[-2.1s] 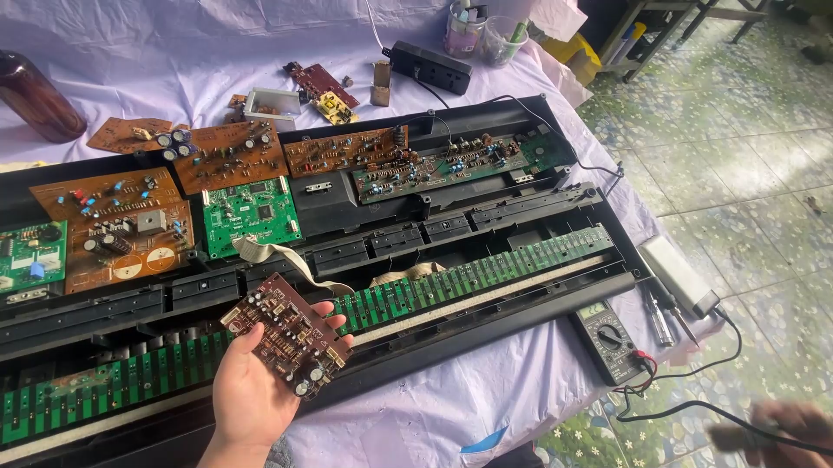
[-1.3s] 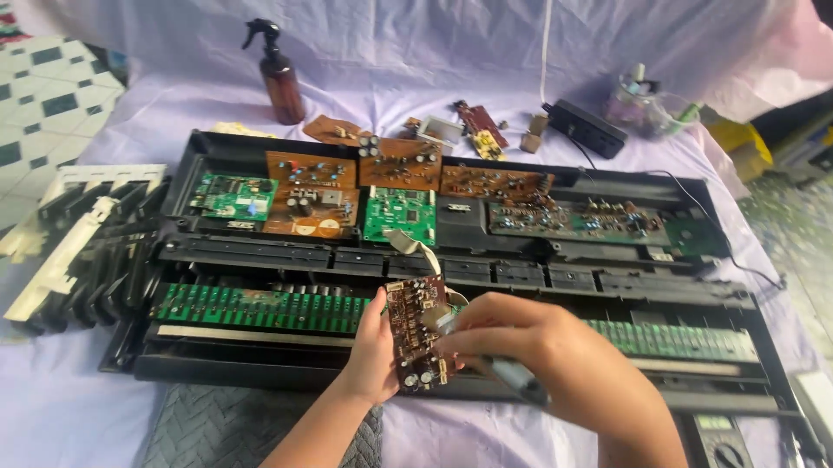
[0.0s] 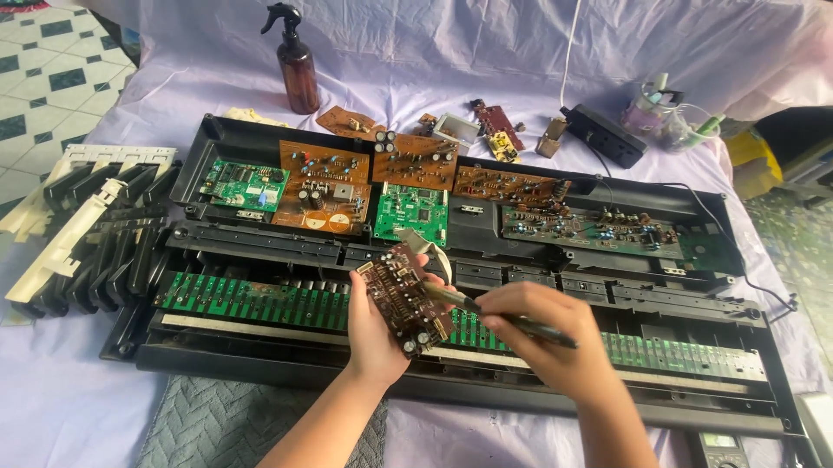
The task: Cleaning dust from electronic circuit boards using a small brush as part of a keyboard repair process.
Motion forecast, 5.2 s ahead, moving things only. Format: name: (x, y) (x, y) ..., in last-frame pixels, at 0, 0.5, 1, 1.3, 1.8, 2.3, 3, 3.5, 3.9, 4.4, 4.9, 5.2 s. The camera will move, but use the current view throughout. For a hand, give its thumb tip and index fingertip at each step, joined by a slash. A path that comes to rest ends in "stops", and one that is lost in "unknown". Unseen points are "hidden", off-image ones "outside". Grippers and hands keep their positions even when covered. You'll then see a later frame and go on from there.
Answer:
small dark brown circuit board: (405, 299) (392, 294) (386, 293) (390, 295) (395, 297) (393, 294) (381, 297) (420, 311) (412, 306) (416, 310) (419, 315) (428, 319)
small paintbrush with dark handle: (501, 316) (494, 341) (489, 346) (496, 342) (498, 340) (489, 356) (482, 357) (491, 362) (495, 373) (486, 361) (501, 347) (500, 353)
left hand: (352, 268)/(424, 258) (337, 275)/(401, 257) (332, 273)/(397, 256) (337, 274)/(400, 258) (346, 272)/(410, 260) (341, 275)/(404, 257) (323, 299)/(386, 259) (385, 308)/(440, 277) (370, 295)/(426, 269) (379, 290)/(436, 270) (380, 286)/(444, 272) (391, 287)/(452, 277)
right hand: (486, 324)/(484, 314) (514, 338)/(498, 343) (509, 350)/(489, 355) (516, 358)/(488, 359) (512, 341)/(499, 349) (504, 355)/(490, 358) (522, 358)/(495, 364) (525, 366)/(492, 376) (543, 370)/(505, 387) (511, 386)/(472, 392) (542, 381)/(494, 384) (543, 392)/(492, 397)

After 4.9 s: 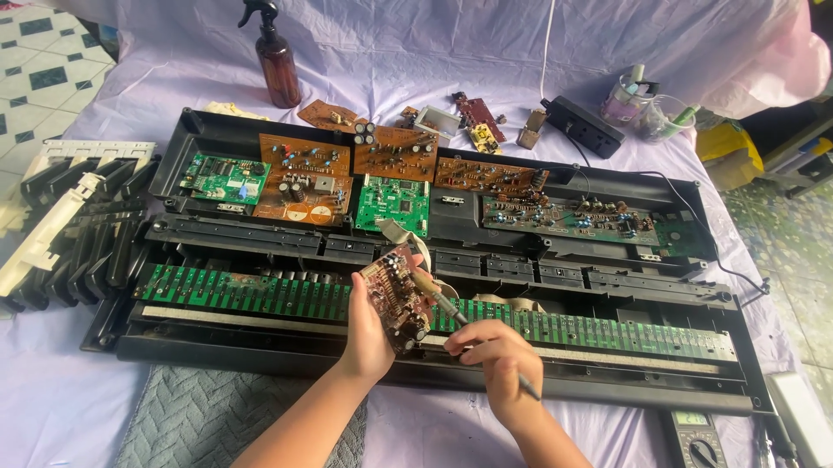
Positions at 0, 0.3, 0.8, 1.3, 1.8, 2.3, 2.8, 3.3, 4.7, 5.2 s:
small dark brown circuit board: (394, 300) (403, 303) (399, 300) (404, 310) (410, 312) (403, 305) (404, 304) (400, 305) (430, 329) (431, 322)
small paintbrush with dark handle: (471, 328) (470, 333) (462, 363) (469, 334) (468, 336) (467, 349) (462, 361) (493, 331) (507, 334) (505, 314)
left hand: (355, 272)/(419, 259) (366, 273)/(427, 263) (359, 274)/(424, 258) (364, 283)/(429, 261) (375, 284)/(434, 264) (369, 276)/(430, 260) (369, 281)/(430, 262) (355, 273)/(429, 265) (404, 307)/(462, 295) (409, 336)/(447, 284)
right hand: (508, 358)/(465, 364) (508, 368)/(463, 376) (509, 377)/(458, 401) (523, 350)/(473, 372) (528, 366)/(477, 367) (508, 380)/(465, 387) (512, 364)/(471, 397) (552, 344)/(498, 368) (611, 341)/(535, 379) (589, 317)/(539, 350)

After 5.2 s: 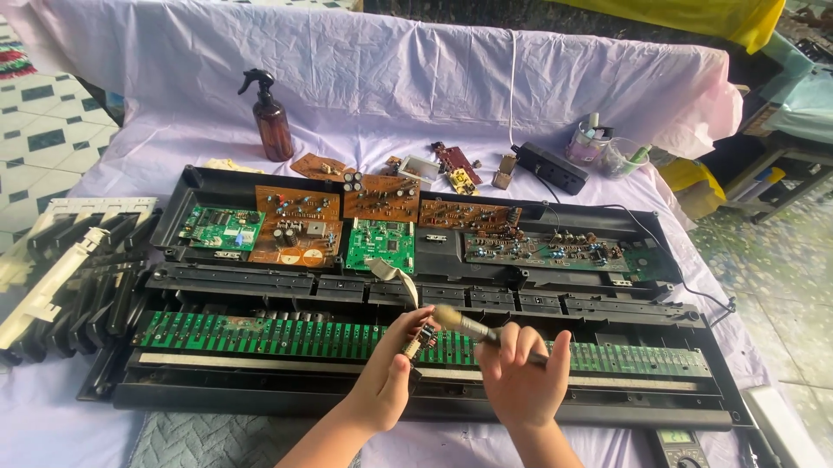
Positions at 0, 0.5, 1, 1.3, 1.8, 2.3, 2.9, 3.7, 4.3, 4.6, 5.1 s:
small dark brown circuit board: (420, 343) (422, 361) (413, 351) (419, 347) (417, 342) (413, 349) (419, 341) stops
small paintbrush with dark handle: (489, 335) (485, 334) (472, 365) (473, 370) (473, 366) (473, 347) (453, 364) (486, 343) (478, 352) (478, 347) (476, 356)
left hand: (401, 356)/(434, 310) (403, 363)/(444, 323) (385, 328)/(421, 296) (393, 327)/(433, 297) (391, 320)/(433, 295) (385, 307)/(444, 305) (391, 304)/(444, 303) (390, 308)/(439, 308) (385, 299)/(437, 302) stops
right hand: (564, 333)/(522, 367) (549, 335)/(514, 368) (537, 358)/(495, 397) (547, 360)/(499, 400) (520, 381)/(475, 393) (480, 365)/(475, 352) (464, 395)/(445, 374) (511, 361)/(483, 357) (493, 368)/(475, 368) (493, 368)/(476, 367) (502, 356)/(472, 373)

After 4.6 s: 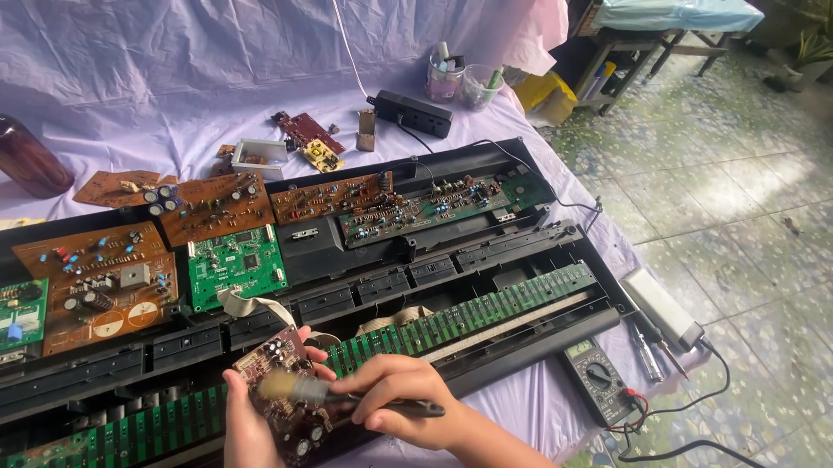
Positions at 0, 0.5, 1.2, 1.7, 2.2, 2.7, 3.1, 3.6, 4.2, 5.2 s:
small paintbrush with dark handle: (349, 396) (350, 409) (351, 392) (333, 406) (340, 396) (335, 419) (333, 398) (334, 418) (340, 414) (355, 383)
left hand: (225, 368)/(307, 333) (221, 364)/(303, 329) (235, 375)/(310, 336) (227, 372)/(304, 334) (226, 373)/(303, 334) (216, 371)/(297, 334) (221, 369)/(301, 334) (222, 368)/(301, 334) (212, 379)/(295, 333) (226, 377)/(306, 335)
right hand: (369, 421)/(355, 418) (376, 404)/(354, 424) (383, 395)/(359, 411) (351, 419)/(334, 426) (360, 410)/(341, 413) (351, 423)/(342, 434) (347, 424)/(340, 423) (348, 441)/(344, 436) (362, 423)/(353, 431) (369, 403)/(352, 404)

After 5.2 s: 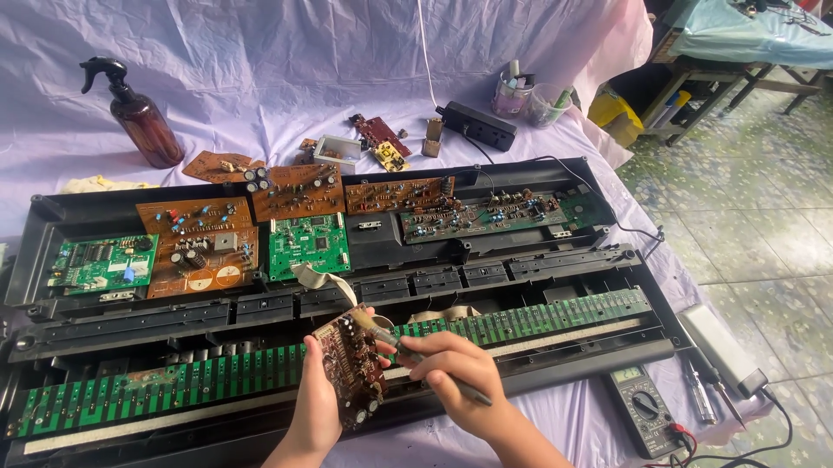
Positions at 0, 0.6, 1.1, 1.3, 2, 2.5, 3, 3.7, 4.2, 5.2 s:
small paintbrush with dark handle: (419, 356) (425, 358) (416, 374) (413, 360) (413, 366) (414, 362) (415, 370) (401, 396) (411, 393) (421, 382)
left hand: (307, 334)/(371, 312) (309, 333)/(369, 312) (298, 330)/(363, 311) (301, 332)/(364, 310) (302, 332)/(365, 313) (302, 332)/(366, 312) (302, 330)/(365, 311) (289, 332)/(354, 307) (295, 334)/(355, 304) (300, 336)/(358, 305)
right hand: (432, 374)/(412, 376) (457, 362)/(428, 373) (442, 365)/(418, 389) (427, 367)/(404, 381) (444, 378)/(409, 392) (441, 380)/(410, 388) (445, 383)/(412, 388) (426, 415)/(394, 419) (448, 398)/(409, 410) (458, 401)/(420, 403)

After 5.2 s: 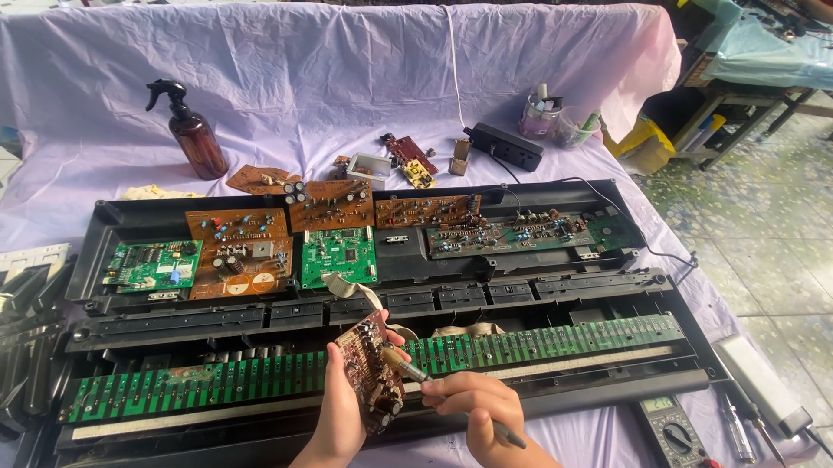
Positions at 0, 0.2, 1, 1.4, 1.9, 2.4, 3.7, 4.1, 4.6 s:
small dark brown circuit board: (370, 372) (367, 372) (369, 371) (369, 373) (369, 369) (370, 372) (357, 364) (350, 366) (365, 373)
small paintbrush with dark handle: (445, 393) (440, 399) (448, 395) (458, 379) (441, 414) (439, 414) (437, 429) (435, 411) (442, 416)
left hand: (330, 342)/(385, 315) (327, 342)/(383, 315) (327, 341)/(384, 315) (328, 341)/(385, 317) (327, 339)/(384, 316) (328, 342)/(386, 320) (307, 338)/(372, 316) (299, 347)/(360, 313) (322, 359)/(370, 317)
right hand: (482, 413)/(443, 414) (475, 411)/(438, 424) (484, 397)/(446, 418) (498, 398)/(451, 397) (482, 413)/(437, 415) (482, 405)/(432, 428) (459, 435)/(435, 458) (454, 431)/(421, 440) (484, 419)/(450, 439)

